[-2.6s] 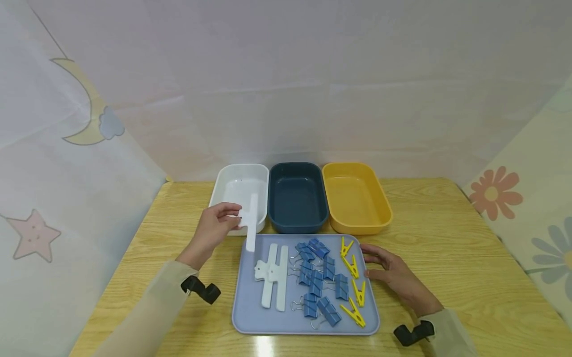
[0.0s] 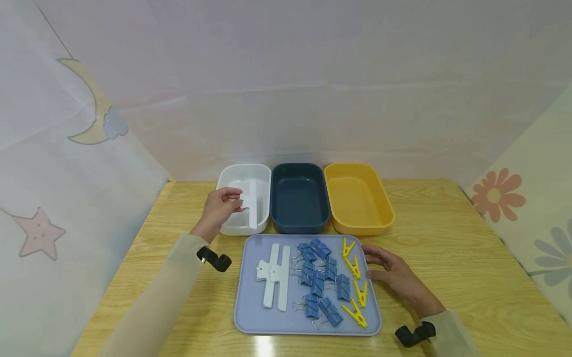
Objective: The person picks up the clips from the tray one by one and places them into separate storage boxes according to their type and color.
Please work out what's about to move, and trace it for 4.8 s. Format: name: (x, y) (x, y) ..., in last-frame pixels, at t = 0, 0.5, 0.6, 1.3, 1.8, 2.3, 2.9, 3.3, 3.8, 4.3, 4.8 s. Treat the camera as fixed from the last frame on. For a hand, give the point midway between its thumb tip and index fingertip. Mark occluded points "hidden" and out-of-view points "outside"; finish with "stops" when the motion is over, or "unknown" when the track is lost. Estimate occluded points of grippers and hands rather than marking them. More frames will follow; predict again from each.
left hand: (247, 198) (248, 195) (248, 195) (250, 193) (252, 192) (255, 193) (258, 195) (260, 196) stops

